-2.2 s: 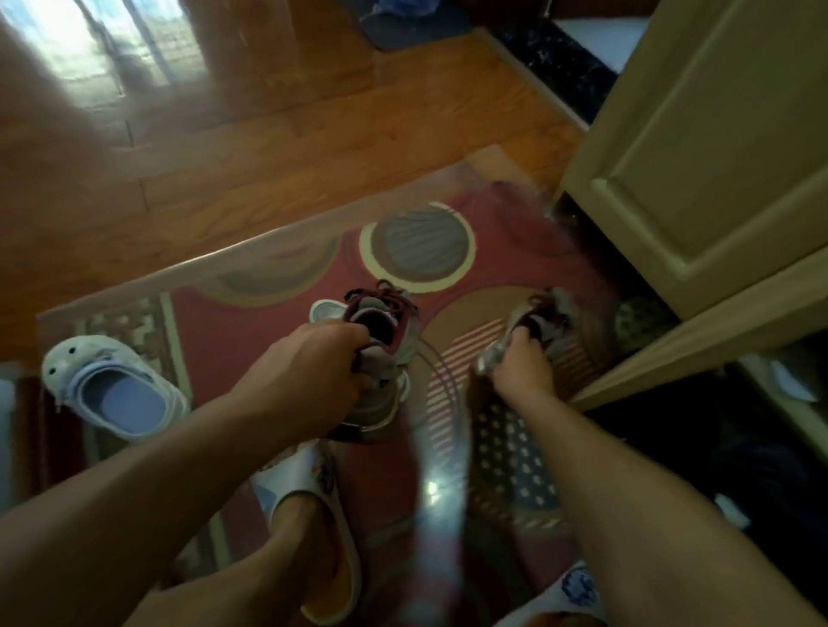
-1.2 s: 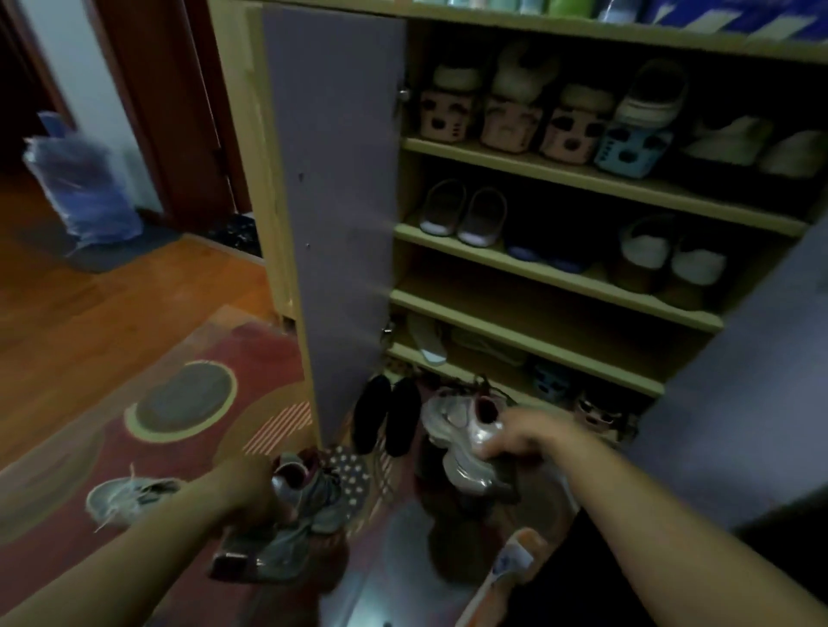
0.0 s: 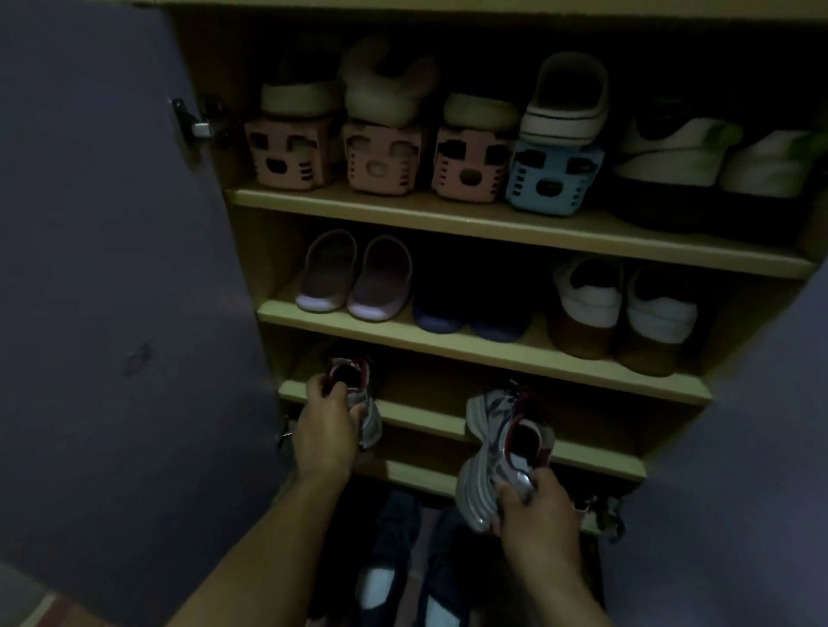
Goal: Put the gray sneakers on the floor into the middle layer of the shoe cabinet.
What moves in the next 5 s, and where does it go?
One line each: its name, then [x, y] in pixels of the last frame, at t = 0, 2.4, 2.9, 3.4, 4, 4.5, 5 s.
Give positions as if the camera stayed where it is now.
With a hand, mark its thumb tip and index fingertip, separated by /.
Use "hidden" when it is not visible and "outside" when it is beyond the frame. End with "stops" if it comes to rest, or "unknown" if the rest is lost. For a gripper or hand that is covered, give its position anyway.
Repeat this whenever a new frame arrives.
gray sneaker with maroon lining: [353, 398] [319, 366] stops
gray sneaker with maroon lining: [505, 452] [375, 375] stops
navy lace-up shoe: [386, 556] [386, 556] hidden hidden [348, 543] [316, 511] [384, 487]
navy lace-up shoe: [446, 571] [446, 571] hidden hidden [478, 483] [501, 441] [506, 426]

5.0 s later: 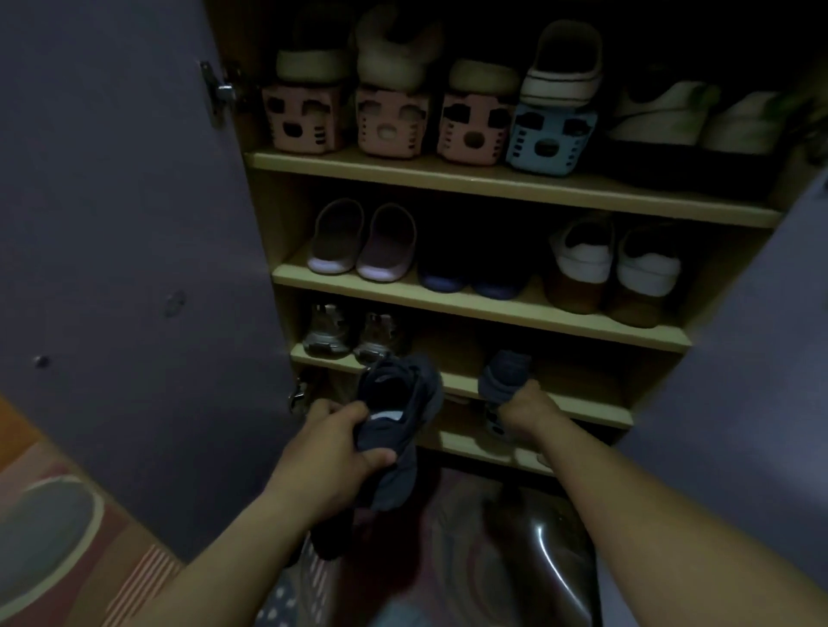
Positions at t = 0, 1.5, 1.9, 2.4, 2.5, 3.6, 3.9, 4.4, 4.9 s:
navy lace-up shoe: [395, 427] [443, 352] stops
navy lace-up shoe: [505, 381] [492, 364] stops
black shoe: [292, 496] [292, 496] [292, 496] [289, 522] [289, 527] [410, 470] [420, 452] [398, 442] [447, 486]
black shoe: [333, 474] [333, 474] [333, 474] [321, 487] [326, 507] [576, 449] [583, 393] [600, 380] [601, 382]
left hand: [392, 452]/[370, 433] [399, 466]/[389, 452] outside/[255, 623] unknown
right hand: [503, 407]/[525, 389] [493, 408]/[506, 405] [368, 613]/[378, 609] [328, 544]/[331, 535] [341, 555]/[342, 552] [586, 469]/[600, 459] [582, 415]/[597, 402] [608, 378]/[627, 379] [433, 505]/[450, 423]

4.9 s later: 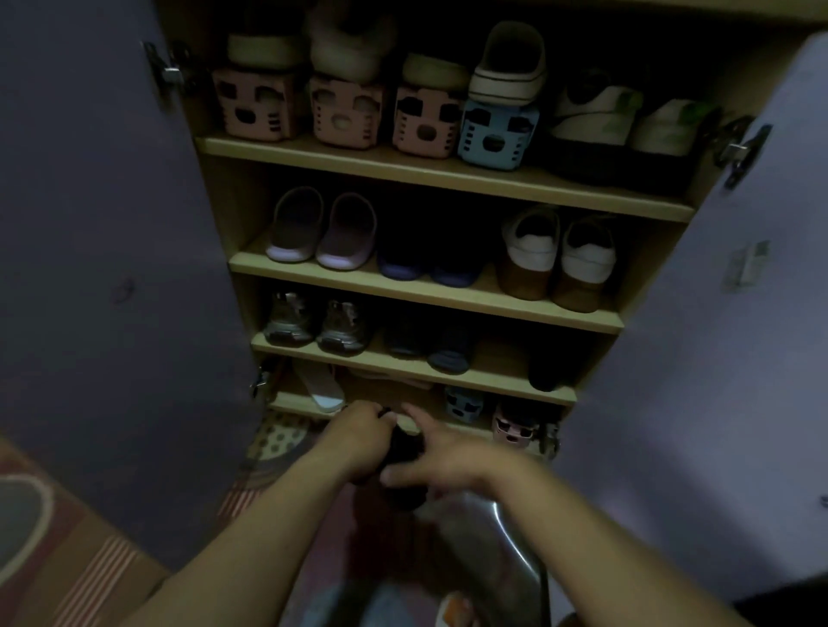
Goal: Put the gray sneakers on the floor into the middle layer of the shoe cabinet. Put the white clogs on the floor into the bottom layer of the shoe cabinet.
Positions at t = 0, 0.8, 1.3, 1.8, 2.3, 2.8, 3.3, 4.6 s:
black shoe: [402, 462] [516, 394] [507, 348] [505, 355] stops
left hand: [391, 410]/[390, 425] [379, 407]/[379, 417] [342, 420]/[339, 429] [352, 435]/[339, 443] [274, 500]/[268, 499] [249, 548]/[243, 543] [310, 503]/[300, 479] [331, 429]/[329, 392]
right hand: [387, 477]/[406, 404] [513, 394]/[536, 403] [490, 353]/[514, 362] [490, 367]/[510, 372] [307, 472]/[316, 468] [298, 505]/[312, 476] [369, 492]/[372, 476] [392, 444]/[395, 420]

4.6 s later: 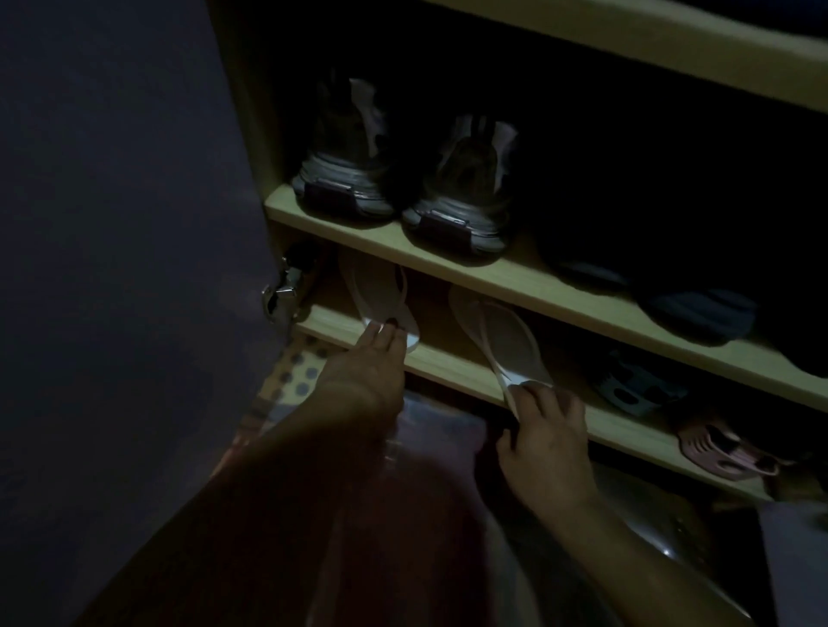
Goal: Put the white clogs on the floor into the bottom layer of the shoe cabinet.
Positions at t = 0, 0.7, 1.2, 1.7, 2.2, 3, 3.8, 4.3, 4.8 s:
white flip-flop: [382, 297] [350, 290] [342, 286] [348, 289] [348, 289] [348, 289] hidden hidden hidden
white flip-flop: [502, 343] [400, 303] [391, 302] [401, 310] [401, 310] [401, 310] hidden hidden hidden
blue plastic shoe stacker: [637, 385] [637, 385] [637, 385] [637, 385] [638, 398] outside hidden hidden hidden
left hand: [401, 389]/[402, 322] [346, 348]/[340, 301] [347, 359]/[330, 300] [423, 467]/[413, 401] [447, 498]/[431, 435] outside unknown
right hand: [506, 435]/[514, 392] [392, 344]/[390, 333] [377, 362]/[373, 312] [542, 444]/[554, 395] [624, 430]/[654, 412] outside unknown

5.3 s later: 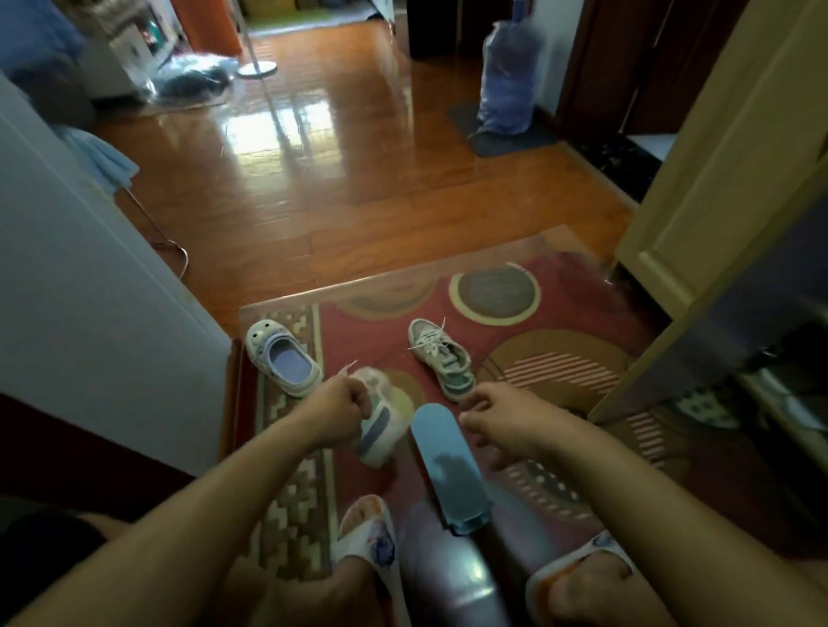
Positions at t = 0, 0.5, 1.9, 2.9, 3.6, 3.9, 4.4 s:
blue plastic shoe stacker: [450, 465] [450, 465] [427, 435] [481, 388] [481, 386] [471, 391] [451, 396]
off-white lace-up sneaker: [375, 414] [437, 404] [312, 426] [386, 389] [372, 376] [363, 376] [355, 364]
left hand: [343, 416]/[362, 418] [410, 489]/[419, 478] [298, 417]/[305, 413] [375, 343]/[397, 364] [364, 341]/[375, 350] [366, 357]/[373, 372] [373, 354]/[357, 338]
right hand: [459, 417]/[455, 407] [419, 421]/[434, 410] [425, 492]/[486, 453] [535, 443]/[551, 349] [539, 454]/[547, 348] [534, 458]/[539, 348] [491, 476]/[520, 367]

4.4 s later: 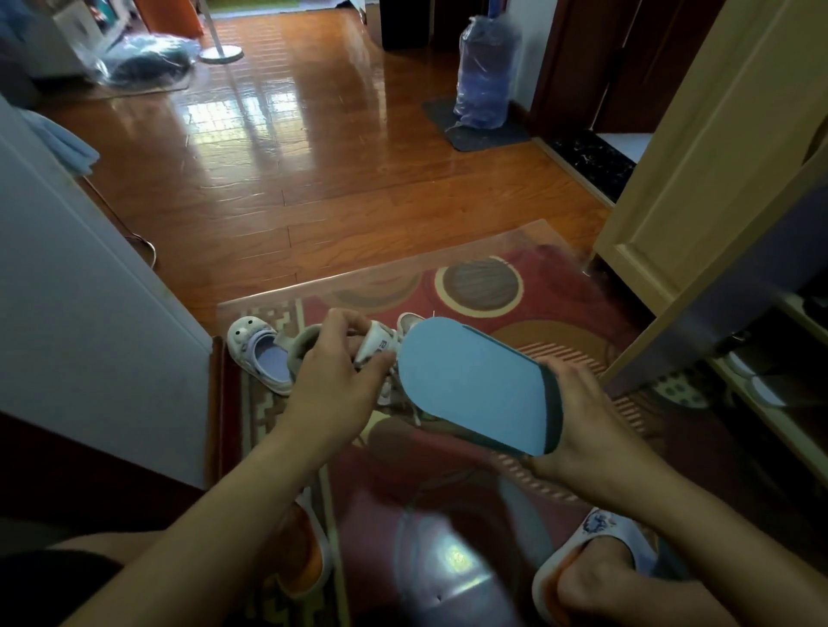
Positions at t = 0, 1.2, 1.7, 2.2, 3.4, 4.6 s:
blue plastic shoe stacker: [479, 385] [437, 453] [433, 463] [447, 462] [465, 487] [454, 500]
off-white lace-up sneaker: [369, 358] [384, 462] [377, 474] [377, 474] [377, 474] hidden
off-white lace-up sneaker: [410, 322] [410, 322] [410, 322] [420, 327] [450, 427] [450, 406]
left hand: [390, 347]/[374, 331] [384, 456]/[397, 446] [447, 486]/[450, 454] [444, 484]/[447, 457] [445, 531]/[438, 538] [444, 452]/[467, 468]
right hand: [511, 462]/[531, 356] [473, 491]/[472, 425] [467, 494]/[462, 432] [439, 381]/[448, 353] [507, 470]/[496, 461] [448, 433]/[446, 462]

